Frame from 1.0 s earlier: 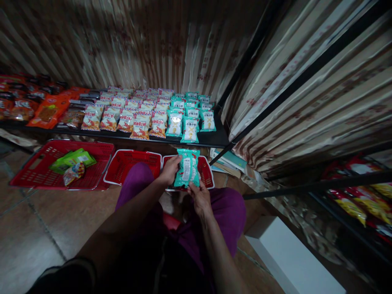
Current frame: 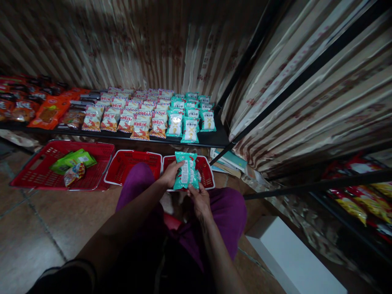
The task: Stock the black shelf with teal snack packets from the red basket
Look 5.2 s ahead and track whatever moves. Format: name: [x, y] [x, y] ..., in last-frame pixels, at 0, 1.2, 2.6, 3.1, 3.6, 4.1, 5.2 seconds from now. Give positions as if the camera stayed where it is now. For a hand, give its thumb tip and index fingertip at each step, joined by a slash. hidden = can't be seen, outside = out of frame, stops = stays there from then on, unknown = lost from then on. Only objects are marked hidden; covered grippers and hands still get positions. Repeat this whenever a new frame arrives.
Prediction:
teal snack packet: [186, 171] [190, 170] [186, 168] [186, 170] [188, 172] [192, 177] [203, 161]
left hand: [186, 161]/[185, 162] [186, 162]/[188, 160] [185, 156]/[182, 160] [185, 157]/[183, 161] [189, 158]/[186, 160] [194, 162]/[191, 162] [205, 156]/[200, 153]
right hand: [188, 185]/[191, 182] [181, 180]/[192, 168] [189, 181]/[194, 172] [186, 183]/[194, 171] [187, 186]/[196, 173] [204, 167]/[201, 166] [212, 156]/[211, 154]

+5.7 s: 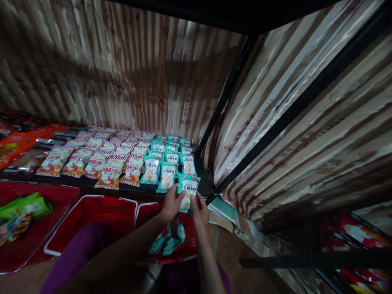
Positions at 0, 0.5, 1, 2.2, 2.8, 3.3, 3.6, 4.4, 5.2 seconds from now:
teal snack packet: [187, 192] [193, 172] [193, 170] [190, 170] [189, 171] [189, 173] [188, 173] [187, 172] [187, 170]
teal snack packet: [167, 177] [167, 177] [167, 177] [167, 177] [167, 177] [170, 175] [168, 174] [171, 169] [169, 170]
left hand: [188, 192]/[183, 186] [192, 175]/[185, 166] [189, 175]/[183, 165] [190, 174]/[182, 165] [186, 188]/[191, 178] [175, 187]/[176, 175] [174, 184]/[175, 173] [180, 177]/[184, 171] [185, 183]/[189, 174]
right hand: [192, 197]/[194, 191] [198, 176]/[199, 173] [197, 174]/[197, 171] [192, 171]/[193, 169] stops

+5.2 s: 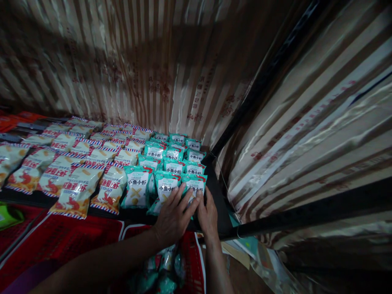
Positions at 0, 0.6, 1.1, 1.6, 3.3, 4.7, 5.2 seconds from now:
teal snack packet: [194, 194] [194, 196] [198, 198] [199, 200] [199, 200] [193, 198] [188, 196]
left hand: [190, 213]/[198, 200] [187, 215]/[194, 204] [202, 204]/[207, 192] [202, 183]/[204, 173] [203, 172]/[206, 162] [168, 210]/[177, 198] [168, 209]/[173, 194]
right hand: [200, 192]/[201, 184] [209, 191]/[207, 184] [214, 185]/[209, 178] [214, 171]/[210, 167] [219, 177]/[210, 170] [204, 186]/[204, 183] [200, 185]/[201, 178]

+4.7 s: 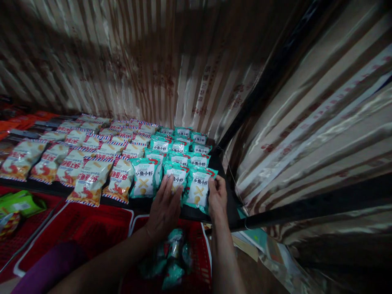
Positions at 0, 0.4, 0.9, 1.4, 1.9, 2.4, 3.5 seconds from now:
teal snack packet: [175, 181] [173, 181] [172, 181] [171, 182] [171, 181] [170, 197] [170, 197]
left hand: [175, 201]/[184, 189] [175, 200]/[180, 185] [174, 199]/[177, 183] [177, 197]/[178, 183] [178, 196]/[181, 182] [178, 196]/[179, 183] [176, 169]/[184, 160]
right hand: [211, 178]/[211, 176] [206, 178]/[207, 171] [203, 176]/[201, 172] unknown

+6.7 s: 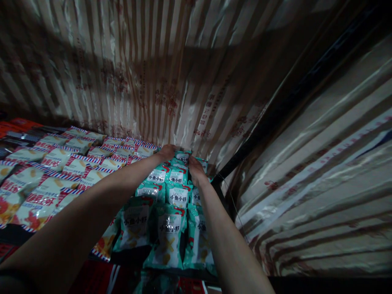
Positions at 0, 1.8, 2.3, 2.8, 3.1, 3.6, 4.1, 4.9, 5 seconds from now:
teal snack packet: [201, 238] [201, 238] [204, 239] [204, 233] [205, 231] [201, 229] [199, 227] [199, 230] [199, 230]
teal snack packet: [167, 236] hidden [164, 231] [169, 228] [172, 223] [172, 225] [171, 225] [170, 230] [170, 230]

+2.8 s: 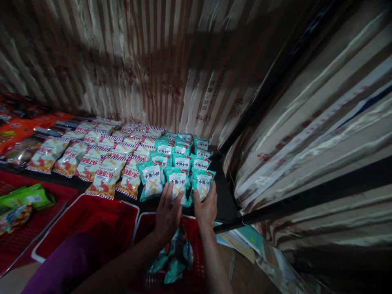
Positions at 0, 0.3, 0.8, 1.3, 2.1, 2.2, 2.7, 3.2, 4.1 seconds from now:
left hand: [177, 205]/[184, 193] [177, 201]/[186, 189] [182, 201]/[188, 189] [181, 200]/[188, 188] [176, 205]/[180, 191] [168, 204]/[172, 192] [150, 200]/[155, 190] [148, 198]/[153, 189] [156, 199]/[159, 187]
right hand: [198, 190]/[214, 182] [199, 188]/[213, 180] [197, 188]/[210, 179] [196, 188]/[208, 179] [195, 190]/[212, 182] [195, 192]/[211, 183] [156, 208]/[157, 192] [167, 203]/[167, 188] [170, 200]/[167, 184]

